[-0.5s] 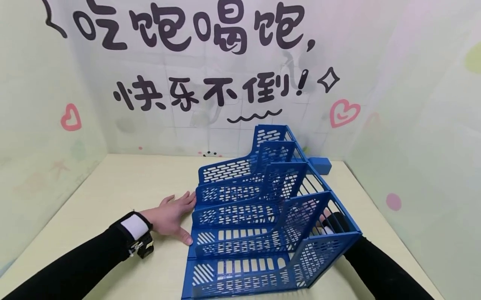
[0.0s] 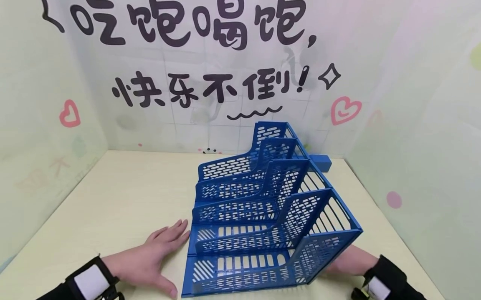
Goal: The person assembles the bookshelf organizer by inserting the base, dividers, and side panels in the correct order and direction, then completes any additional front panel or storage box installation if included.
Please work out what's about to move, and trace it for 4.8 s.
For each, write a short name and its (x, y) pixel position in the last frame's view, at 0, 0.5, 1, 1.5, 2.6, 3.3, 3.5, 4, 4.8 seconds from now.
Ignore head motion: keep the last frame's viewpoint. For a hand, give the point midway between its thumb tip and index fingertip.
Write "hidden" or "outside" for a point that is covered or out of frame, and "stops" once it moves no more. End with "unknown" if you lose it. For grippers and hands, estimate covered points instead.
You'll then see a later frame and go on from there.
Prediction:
blue mesh file organizer: (267, 220) (267, 221) (261, 219) (259, 219) (267, 214) (251, 208) (246, 207) (239, 211) (237, 206)
left hand: (180, 257) (183, 262) (181, 264) (183, 259) (172, 250) (134, 192) (138, 189) (160, 205) (179, 214)

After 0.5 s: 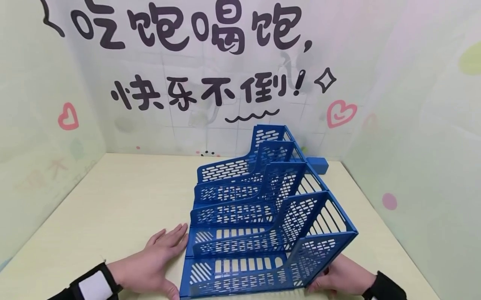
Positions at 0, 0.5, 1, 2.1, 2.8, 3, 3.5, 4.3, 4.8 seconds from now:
blue mesh file organizer: (265, 223) (259, 222) (257, 221) (264, 217) (249, 210) (245, 210) (237, 213) (235, 208) (235, 205)
left hand: (180, 264) (179, 266) (181, 261) (170, 252) (133, 193) (137, 191) (158, 207) (177, 215) (168, 166)
right hand: (295, 271) (282, 265) (304, 203) (316, 181) (309, 215) (304, 223) (286, 258) (303, 203) (297, 244)

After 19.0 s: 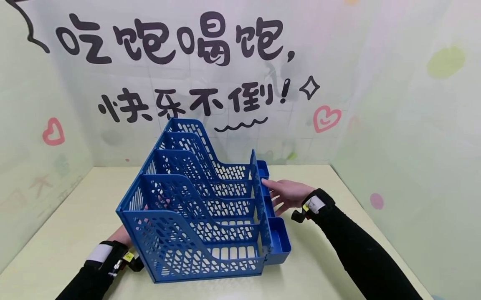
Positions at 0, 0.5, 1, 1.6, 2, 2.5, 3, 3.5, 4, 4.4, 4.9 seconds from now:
blue mesh file organizer: hidden hidden (197, 207) (198, 205) (197, 205) (197, 205) (196, 204) (197, 207) (196, 209) (199, 209) (227, 181)
blue compartment storage tray: (268, 210) (268, 209) (269, 209) (268, 212) (267, 216) (266, 217) (265, 220) (267, 221) (266, 220) (267, 228) (251, 244)
right hand: (253, 188) (251, 189) (251, 188) (250, 190) (250, 193) (250, 197) (251, 200) (251, 200) (254, 165) (254, 167) (283, 196)

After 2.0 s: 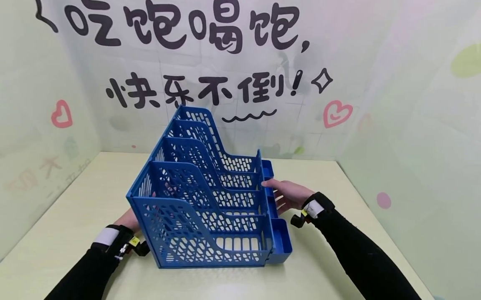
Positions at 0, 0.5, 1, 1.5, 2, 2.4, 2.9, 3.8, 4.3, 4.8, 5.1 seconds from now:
blue mesh file organizer: (202, 196) (203, 196) (202, 195) (202, 198) (202, 199) (205, 200) (233, 173) (241, 168) stops
blue compartment storage tray: (272, 210) (271, 211) (271, 214) (272, 215) (271, 214) (272, 222) (255, 237) (242, 233) stops
left hand: (154, 186) (155, 188) (155, 185) (157, 189) (159, 242) (161, 227) (173, 183) (183, 195) (184, 194) (186, 201) (182, 208)
right hand: (256, 187) (256, 191) (257, 193) (257, 193) (261, 158) (261, 161) (290, 191) (290, 203) (289, 203) (289, 205) (287, 212)

